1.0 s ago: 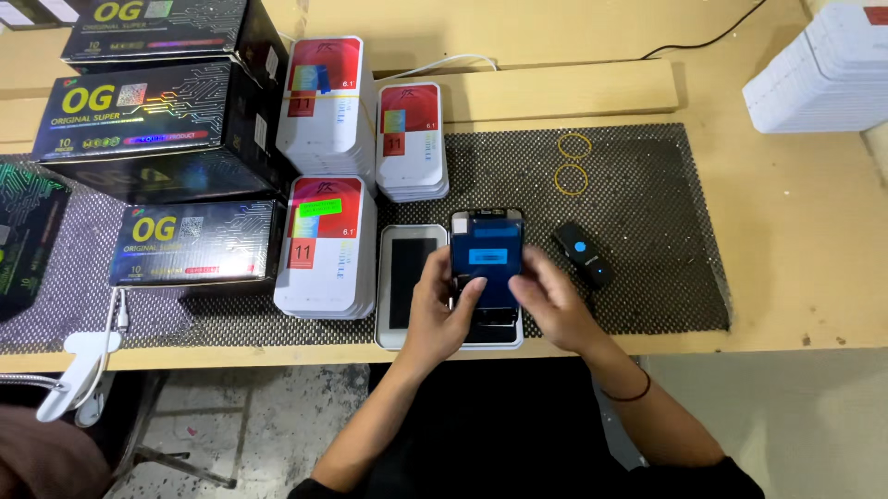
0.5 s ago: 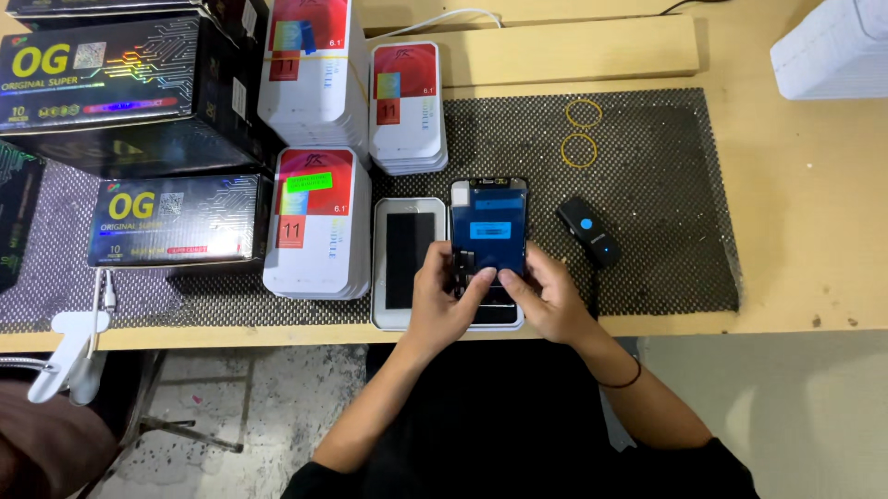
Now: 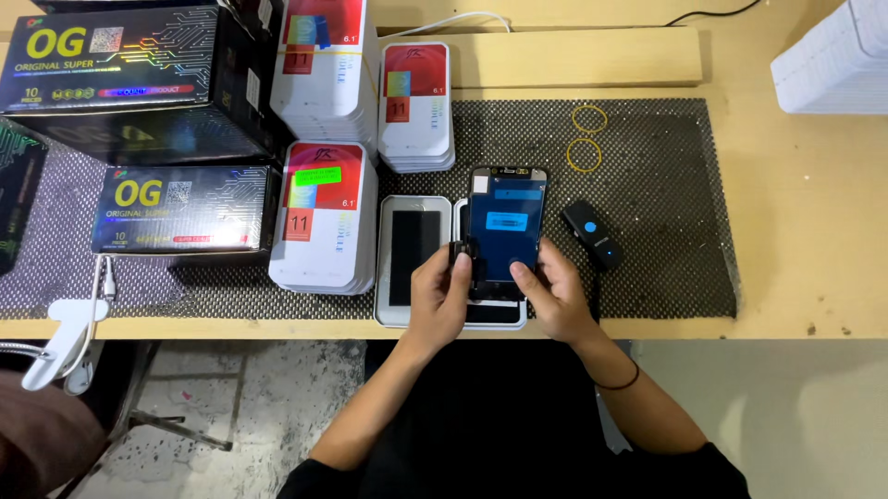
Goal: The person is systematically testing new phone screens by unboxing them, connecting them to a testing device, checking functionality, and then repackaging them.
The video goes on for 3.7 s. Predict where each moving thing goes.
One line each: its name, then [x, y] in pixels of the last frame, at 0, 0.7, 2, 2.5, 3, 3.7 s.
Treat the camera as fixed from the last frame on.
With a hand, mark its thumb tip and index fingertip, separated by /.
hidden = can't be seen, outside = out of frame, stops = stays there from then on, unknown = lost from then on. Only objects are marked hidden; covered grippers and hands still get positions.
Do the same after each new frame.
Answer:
phone screen with blue back film: [506, 227] [525, 239] [529, 238] [529, 237] [523, 242] [515, 247]
left hand: [459, 257]/[469, 275] [478, 265]/[476, 303] [487, 272]/[493, 298] [480, 270]/[496, 283] [498, 284]/[499, 293] [497, 281]/[482, 301]
right hand: [513, 264]/[499, 236] [504, 275]/[523, 232] [500, 275]/[536, 227] [505, 272]/[538, 236] [500, 282]/[530, 238] [509, 281]/[522, 240]

